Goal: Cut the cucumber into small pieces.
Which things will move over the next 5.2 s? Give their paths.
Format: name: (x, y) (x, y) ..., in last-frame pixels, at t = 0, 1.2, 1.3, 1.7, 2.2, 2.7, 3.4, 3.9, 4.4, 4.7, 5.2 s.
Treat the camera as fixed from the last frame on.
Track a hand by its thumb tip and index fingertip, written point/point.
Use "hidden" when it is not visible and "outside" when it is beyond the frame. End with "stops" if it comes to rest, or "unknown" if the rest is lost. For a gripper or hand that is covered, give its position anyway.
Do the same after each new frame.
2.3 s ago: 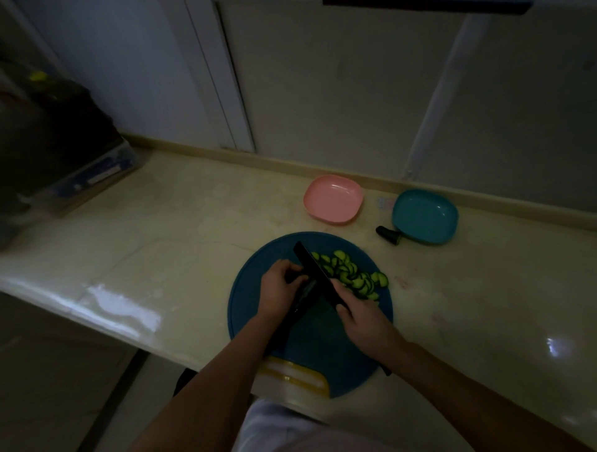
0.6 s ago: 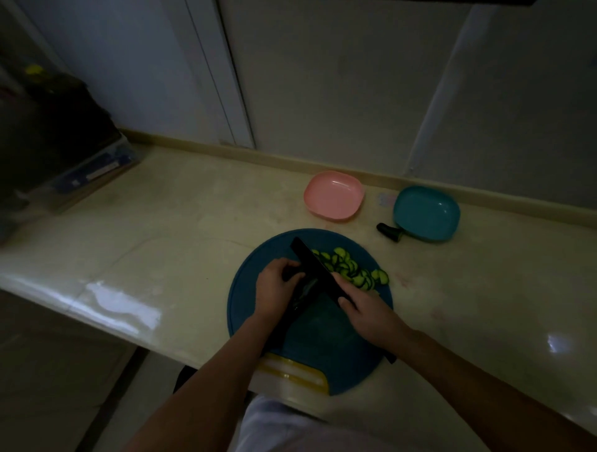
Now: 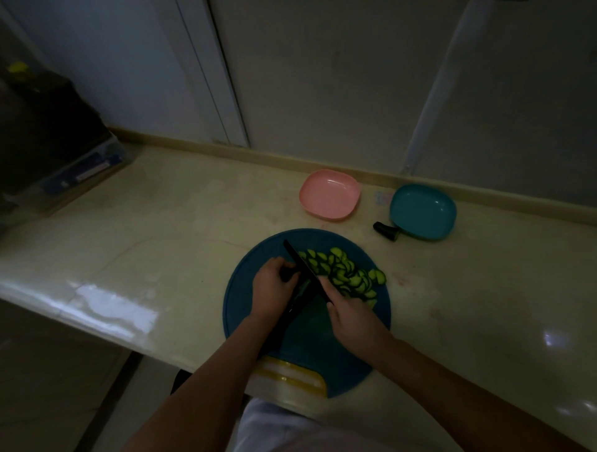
black kitchen knife: (313, 279) (319, 284) (320, 284) (335, 296) (321, 282) (323, 285) (327, 288) (322, 286) (323, 290) (335, 286) (343, 275)
dark green cucumber half: (285, 276) (285, 283) (285, 283) (295, 290) (292, 284) (293, 284) (290, 284) (289, 283) (289, 282) (286, 293) (286, 293)
dark green cucumber half: (290, 313) (290, 313) (290, 313) (290, 313) (290, 313) (290, 313) (290, 313) (290, 313) (290, 313) (278, 350) (271, 333)
left hand: (296, 273)/(292, 268) (296, 281)/(295, 269) (295, 282)/(294, 270) (306, 289)/(302, 277) (301, 281)/(297, 273) (301, 281)/(295, 275) (301, 282)/(295, 275) (302, 282)/(294, 277) (302, 282)/(294, 274) (300, 320)/(283, 298) (288, 318)/(282, 300)
right hand: (327, 301)/(321, 268) (331, 303)/(326, 271) (331, 304)/(326, 272) (346, 317)/(341, 283) (333, 299)/(327, 267) (336, 303)/(328, 270) (338, 304)/(333, 273) (335, 304)/(327, 272) (335, 308)/(329, 275) (347, 305)/(342, 273) (354, 293)/(350, 259)

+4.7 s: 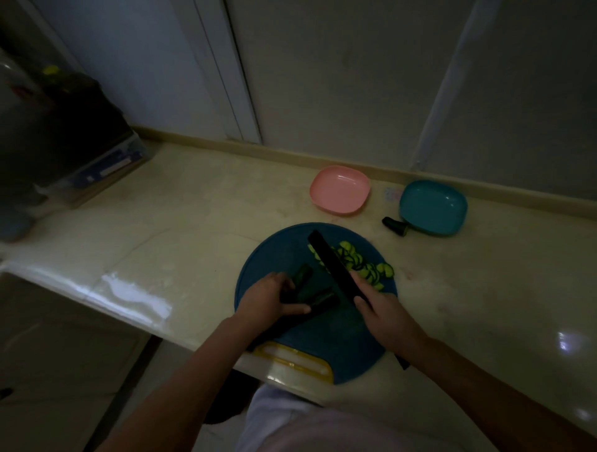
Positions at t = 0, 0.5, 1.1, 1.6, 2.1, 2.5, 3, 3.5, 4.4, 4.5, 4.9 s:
black kitchen knife: (342, 277) (350, 266) (358, 261) (345, 277) (336, 296) (339, 297) (340, 297) (336, 298) (340, 298) (340, 297) (334, 297)
dark green cucumber half: (294, 284) (294, 284) (294, 284) (298, 289) (302, 304) stops
dark green cucumber half: (285, 322) (279, 311) (285, 241) (289, 249) stops
left hand: (308, 309)/(292, 288) (297, 306)/(291, 289) (307, 243)/(300, 232) (308, 282)/(304, 266) (316, 298)/(314, 283) (316, 298)/(313, 287) (315, 298)/(312, 289) (315, 298)/(313, 291) (314, 298)/(311, 294) stops
right hand: (354, 295)/(350, 264) (361, 283)/(357, 251) (367, 281)/(366, 248) (356, 298)/(355, 266) (349, 311)/(339, 281) (354, 312)/(343, 281) (356, 314)/(344, 283) (350, 311)/(339, 282) (357, 315)/(348, 283) (358, 315)/(348, 284) (349, 312)/(340, 282)

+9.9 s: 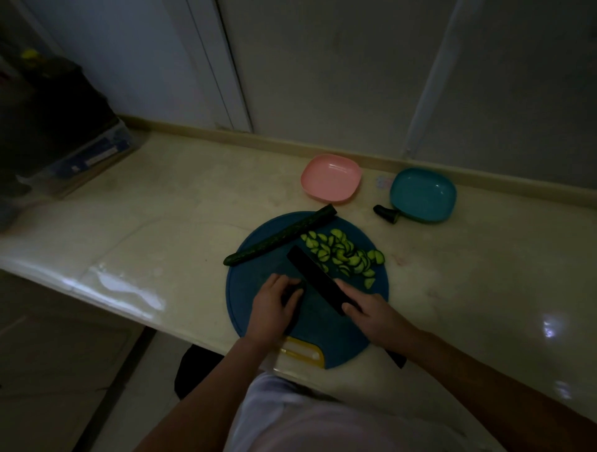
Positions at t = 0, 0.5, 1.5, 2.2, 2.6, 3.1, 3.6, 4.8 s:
black kitchen knife: (328, 288) (323, 289) (323, 291) (313, 291) (323, 291) (321, 293) (312, 292) (311, 293)
right hand: (342, 303)/(333, 274) (339, 304)/(330, 274) (340, 306)/(331, 274) (327, 304)/(315, 276) (336, 306)/(327, 276) (336, 310)/(328, 278) (326, 305)/(315, 276) (325, 307)/(315, 278)

